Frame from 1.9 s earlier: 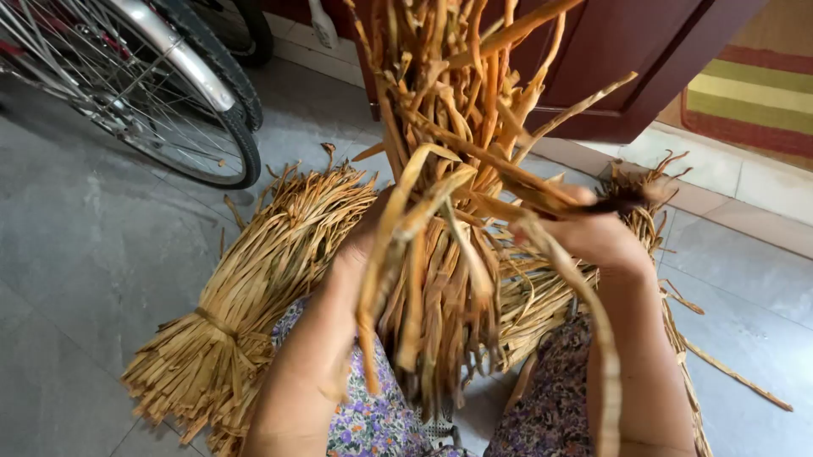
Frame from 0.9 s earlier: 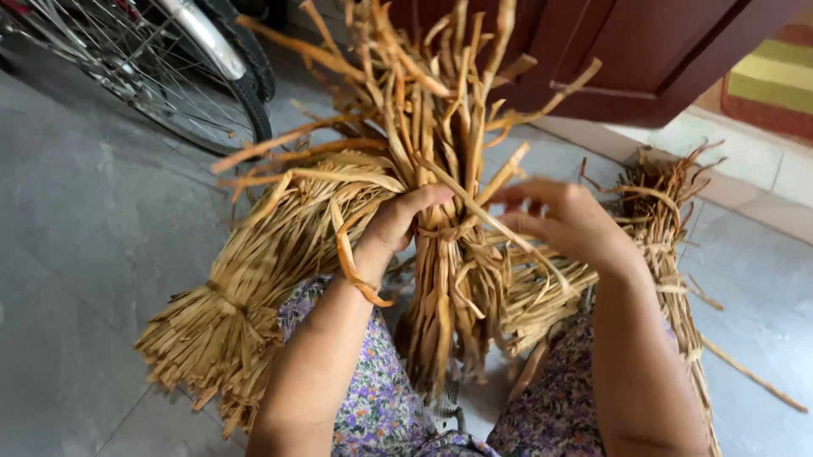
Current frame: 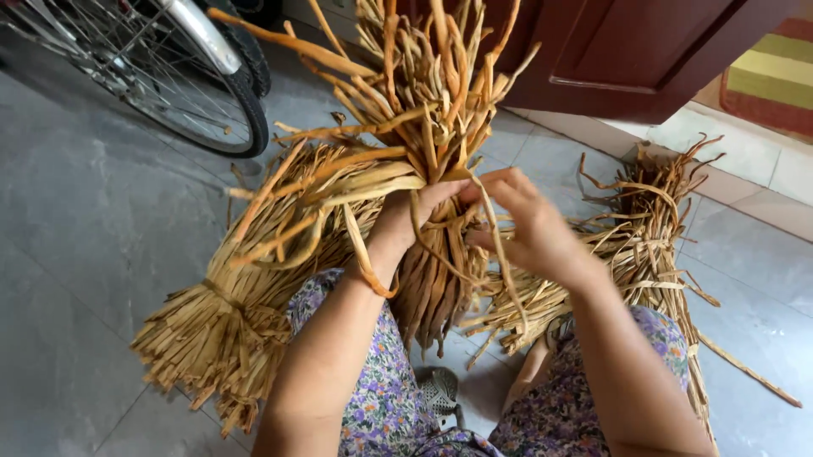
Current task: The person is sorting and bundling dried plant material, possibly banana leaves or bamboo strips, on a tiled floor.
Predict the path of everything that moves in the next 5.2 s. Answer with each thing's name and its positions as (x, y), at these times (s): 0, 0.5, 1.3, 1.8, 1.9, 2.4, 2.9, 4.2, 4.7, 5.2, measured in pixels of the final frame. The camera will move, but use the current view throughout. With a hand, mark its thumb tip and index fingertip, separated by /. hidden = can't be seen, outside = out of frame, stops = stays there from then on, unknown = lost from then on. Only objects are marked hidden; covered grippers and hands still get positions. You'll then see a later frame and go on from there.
fan-shaped bundle of dried stalks: (429, 184) (383, 160) (366, 160) (357, 155) (359, 146) (334, 189) (268, 189) (437, 92) (437, 301) (458, 300)
single dried binding strand: (447, 223) (446, 218) (450, 214) (488, 156) (515, 146) (558, 158) hidden hidden hidden hidden
left hand: (462, 186)/(464, 167) (408, 153)/(400, 133) (385, 139)/(369, 119) (364, 128)/(347, 121) (373, 136)/(366, 122) (342, 197)/(354, 155) (259, 174)/(259, 150) (416, 26)/(414, 4) (362, 284)/(371, 282) (461, 344)/(459, 348)
right hand: (473, 232)/(472, 211) (480, 231)/(477, 223) (500, 257)/(492, 233) (568, 163)/(572, 158) (596, 153)/(598, 149) (717, 146)/(718, 141) (603, 174)/(606, 179) (530, 313)/(529, 325) (529, 327)/(523, 331) (541, 343)/(537, 341)

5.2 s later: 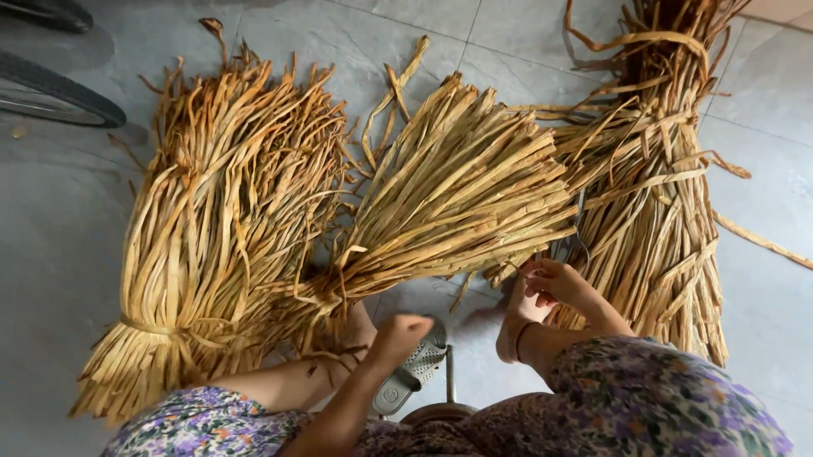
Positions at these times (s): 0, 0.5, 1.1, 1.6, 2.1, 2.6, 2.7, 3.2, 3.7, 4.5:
dark-handled metal scissors: (578, 236) (578, 236) (578, 236) (578, 236) (577, 236) (649, 284) (654, 293) (597, 266) (639, 256) (626, 249)
left hand: (430, 317)/(430, 319) (496, 239)/(492, 233) (469, 174)/(465, 171) (544, 170)/(538, 170) (530, 223)/(528, 224) (519, 208)/(523, 202) (522, 213)/(528, 206) (539, 230)/(547, 223) (518, 190)/(510, 161) (500, 183)/(479, 150)
right hand: (531, 278)/(527, 272) (524, 272)/(522, 275) (539, 266)/(523, 263) (548, 271)/(534, 261) (564, 257)/(589, 226) (631, 302)/(646, 274) (635, 301)/(646, 280) (586, 283)/(589, 263) (626, 279)/(648, 255) (562, 291)/(557, 282)

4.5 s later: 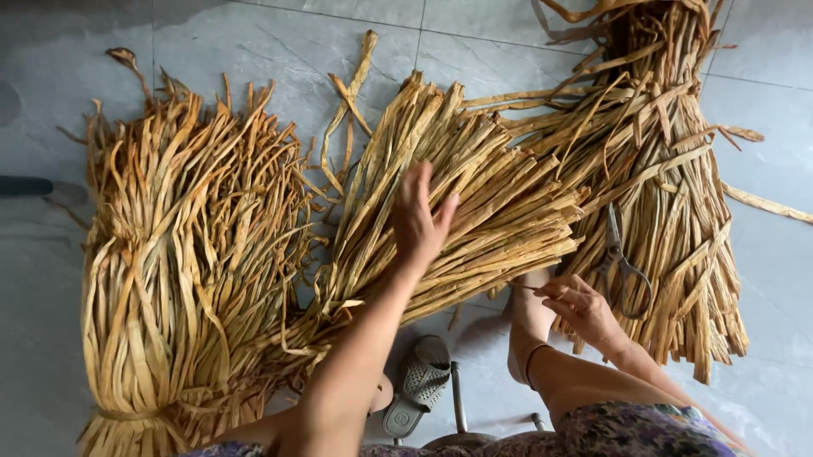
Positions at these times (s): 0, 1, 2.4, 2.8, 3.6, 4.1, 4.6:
dark-handled metal scissors: (617, 258) (617, 258) (665, 259) (528, 218) (541, 193) (540, 192) (540, 213)
left hand: (461, 201)/(431, 165) (471, 230)/(448, 198) (443, 181)/(436, 180) (451, 191)/(447, 186) (437, 178)/(437, 177) (431, 180)/(427, 180) (453, 177)/(450, 168)
right hand: (547, 304)/(541, 294) (531, 301)/(520, 289) (642, 280)/(651, 256) (514, 237)/(526, 210) (526, 214)/(535, 197) (523, 209)/(530, 192) (540, 231)/(540, 194)

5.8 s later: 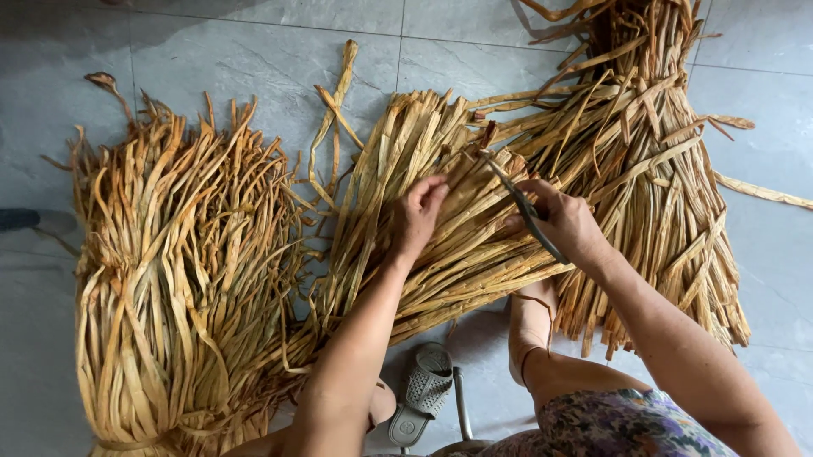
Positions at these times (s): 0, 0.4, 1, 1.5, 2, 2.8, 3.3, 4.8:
dark-handled metal scissors: (523, 206) (535, 209) (539, 206) (546, 198) (553, 216) (553, 221) (548, 227) (530, 215)
left hand: (440, 186)/(441, 181) (466, 180)/(458, 172) (449, 184)/(447, 183) (437, 177)/(426, 164) (426, 197)/(429, 165) (466, 200)/(459, 199) (478, 201)/(471, 198) (469, 190)/(469, 188)
right hand: (510, 222)/(521, 191) (533, 221)/(540, 199) (530, 231)/(543, 199) (532, 213)/(539, 191) (545, 236)/(556, 209) (543, 246)/(556, 218) (535, 246)/(548, 216) (518, 233)/(526, 204)

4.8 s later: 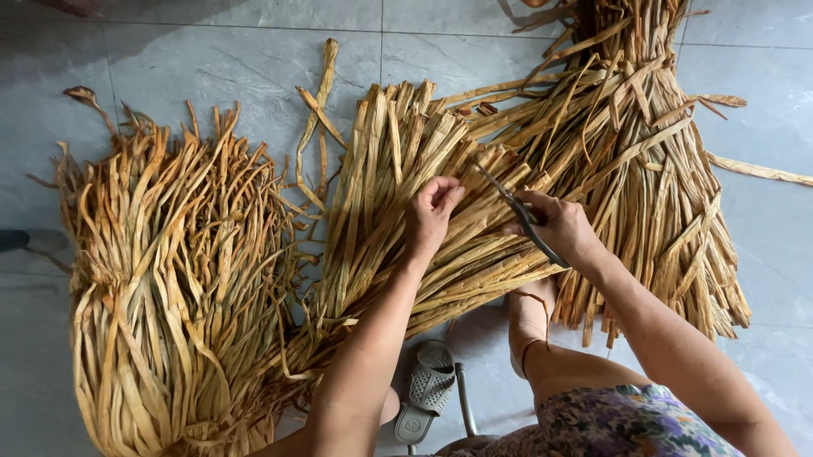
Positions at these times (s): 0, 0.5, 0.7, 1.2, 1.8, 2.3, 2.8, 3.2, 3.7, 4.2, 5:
dark-handled metal scissors: (520, 211) (530, 214) (533, 213) (523, 209) (511, 210) (533, 224) (538, 228) (538, 228) (538, 225) (506, 211) (543, 230)
left hand: (458, 188)/(457, 186) (463, 188)/(462, 187) (465, 188)/(451, 178) (457, 192)/(455, 191) (458, 194)/(458, 191) (484, 214)/(469, 194) (441, 187)/(437, 175) (436, 182)/(429, 175) (437, 186)/(427, 176) (441, 204)/(442, 197) (456, 192)/(452, 184)
right hand: (508, 230)/(516, 199) (522, 228)/(527, 215) (524, 229)/(528, 218) (511, 233)/(522, 203) (499, 231)/(512, 205) (524, 239)/(536, 218) (529, 245)/(536, 225) (530, 246)/(537, 227) (528, 243)/(537, 222) (496, 240)/(508, 201) (531, 240)/(544, 231)

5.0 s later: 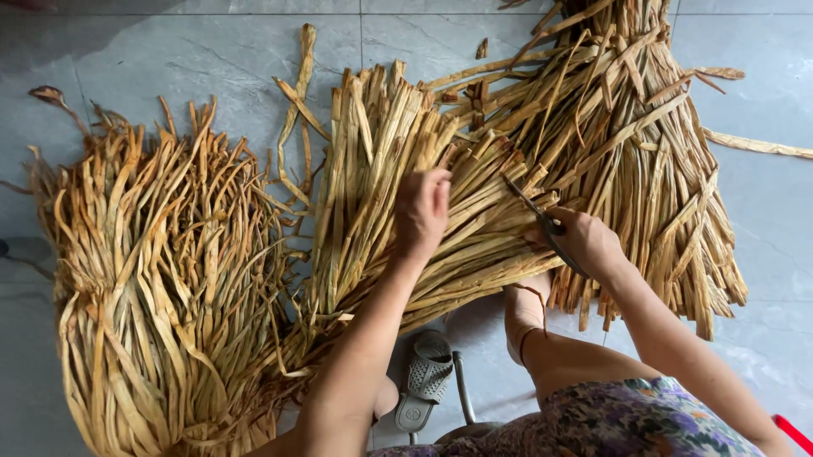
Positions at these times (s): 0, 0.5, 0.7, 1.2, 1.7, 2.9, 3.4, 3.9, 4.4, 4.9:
dark-handled metal scissors: (542, 220) (543, 222) (542, 212) (531, 194) (561, 216) (558, 219) (557, 221) (562, 220) (534, 197) (552, 213)
left hand: (451, 183)/(447, 175) (470, 183)/(460, 177) (460, 181)/(452, 173) (461, 198)/(462, 186) (475, 197)/(471, 182) (412, 167)/(405, 164) (467, 189)/(457, 178) (452, 190)/(452, 190) (456, 206)/(456, 205) (452, 208)/(445, 199)
right hand: (530, 230)/(544, 220) (530, 238)/(546, 220) (526, 239)/(546, 209) (516, 214)/(533, 195) (540, 223)/(551, 211) (541, 232)/(548, 218) (541, 232)/(550, 218) (541, 236)/(551, 214) (517, 222)/(535, 189) (536, 234)/(551, 219)

